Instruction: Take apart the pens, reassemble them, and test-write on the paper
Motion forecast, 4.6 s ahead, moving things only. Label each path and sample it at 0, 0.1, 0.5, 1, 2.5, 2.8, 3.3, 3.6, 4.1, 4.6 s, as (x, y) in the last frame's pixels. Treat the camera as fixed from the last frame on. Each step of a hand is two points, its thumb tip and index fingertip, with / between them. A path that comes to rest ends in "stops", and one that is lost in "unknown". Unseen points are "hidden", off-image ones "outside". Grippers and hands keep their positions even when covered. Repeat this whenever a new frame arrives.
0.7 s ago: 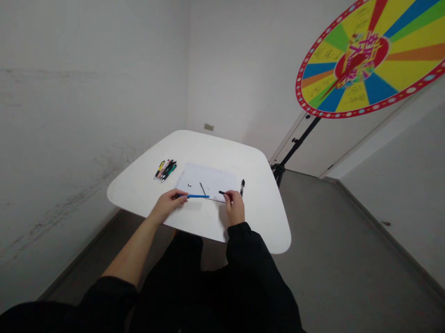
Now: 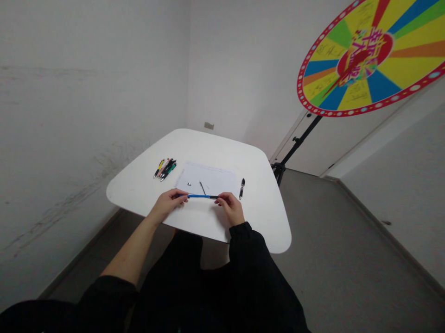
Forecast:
black rubber pen grip: (215, 197) (216, 196) (215, 197) (215, 197) (214, 197) (214, 197) (210, 199) (205, 200) stops
right hand: (219, 198)/(219, 197) (219, 198)/(219, 197) (219, 198)/(219, 197) (219, 198)/(219, 197) (219, 199)/(219, 198) (218, 199)/(218, 198) (214, 202)/(214, 199) (209, 203)/(209, 201) (215, 189)/(213, 190) (210, 184)/(210, 182)

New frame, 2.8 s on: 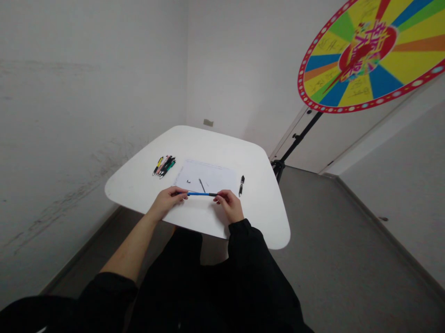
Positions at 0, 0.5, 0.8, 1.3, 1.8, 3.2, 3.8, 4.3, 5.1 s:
blue pen barrel: (193, 193) (194, 195) (194, 196) (193, 196) (193, 196) (187, 188) (189, 190) (187, 188) (186, 186)
black rubber pen grip: (213, 194) (209, 196) (205, 197) (205, 198) (205, 198) (198, 186) (200, 188) (198, 185) (197, 182)
left hand: (187, 195)/(187, 192) (189, 197)/(189, 193) (188, 197)/(189, 194) (187, 197)/(187, 194) (187, 197)/(188, 195) (184, 189)/(182, 187) (185, 192)/(184, 189) (183, 189)/(182, 187) (182, 188)/(180, 186)
right hand: (218, 196)/(218, 195) (213, 199)/(214, 196) (208, 200)/(208, 198) (215, 186)/(213, 187) (210, 181)/(209, 180) (210, 187)/(212, 183) (209, 187)/(212, 184) (207, 188)/(211, 178) (202, 193)/(204, 179)

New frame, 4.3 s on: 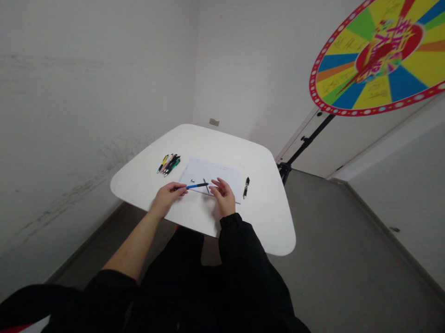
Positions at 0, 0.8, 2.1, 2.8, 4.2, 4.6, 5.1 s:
thin ink refill: (207, 186) (207, 186) (207, 185) (206, 187) (222, 186) (220, 189) (220, 191)
right hand: (212, 188)/(216, 179) (206, 193)/(209, 179) (210, 192)/(212, 195) (212, 189)/(211, 191) (230, 190)/(227, 188) stops

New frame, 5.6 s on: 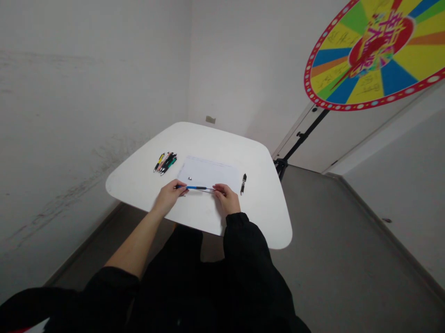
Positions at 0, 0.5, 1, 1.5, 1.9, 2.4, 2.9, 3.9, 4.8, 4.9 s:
right hand: (216, 191)/(215, 186) (213, 190)/(211, 192) (209, 190)/(206, 189) (203, 195)/(200, 195) (187, 198)/(187, 196) (183, 197)/(181, 196) (189, 195)/(187, 196) (220, 193)/(217, 192) (213, 195)/(213, 191) (213, 195)/(213, 191)

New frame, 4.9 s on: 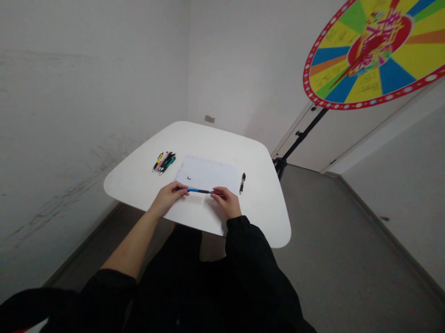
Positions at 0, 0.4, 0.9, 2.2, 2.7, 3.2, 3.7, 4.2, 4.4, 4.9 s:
blue pen barrel: (193, 191) (193, 190) (182, 180) (185, 172) (192, 168) (194, 169) stops
black rubber pen grip: (204, 191) (204, 191) (193, 176) (195, 170) (201, 170) (202, 171) stops
silver pen tip cone: (188, 178) (188, 178) hidden (214, 172) stops
left hand: (188, 190)/(187, 188) (187, 190)/(186, 188) (177, 182)/(175, 180) (180, 172)/(178, 172) (189, 167)/(187, 166) (190, 169)/(188, 168) stops
right hand: (212, 195)/(212, 191) (212, 193)/(210, 194) (208, 187)/(206, 185) (215, 176)/(214, 174) (215, 175)/(213, 174) (213, 175)/(210, 174) (210, 176)/(208, 175) (210, 176)/(208, 178) (211, 174)/(208, 184) (211, 174)/(212, 170)

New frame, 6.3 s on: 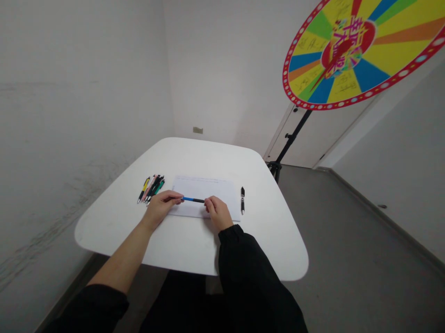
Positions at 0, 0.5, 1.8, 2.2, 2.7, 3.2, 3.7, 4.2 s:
blue pen barrel: (189, 199) (189, 198) (187, 198) (180, 197) (163, 186) (163, 186) (194, 198) (249, 190)
black rubber pen grip: (199, 201) (198, 200) (197, 200) (187, 205) (174, 189) (174, 190) (199, 207) (237, 189)
silver pen tip cone: (206, 202) (205, 201) (204, 202) (194, 198) (182, 193) (182, 193) (206, 191) (230, 189)
left hand: (182, 199)/(182, 197) (182, 198)/(182, 196) (181, 197)/(175, 188) (175, 191)/(165, 184) (157, 183)/(146, 180) (157, 183)/(146, 181) (194, 196)/(183, 182) (220, 198)/(224, 194)
right hand: (207, 199)/(204, 207) (205, 202)/(204, 203) (203, 202)/(202, 205) (192, 213)/(189, 211) (194, 214)/(189, 210) (195, 212)/(191, 209) (194, 208)/(195, 206) (239, 185)/(242, 188)

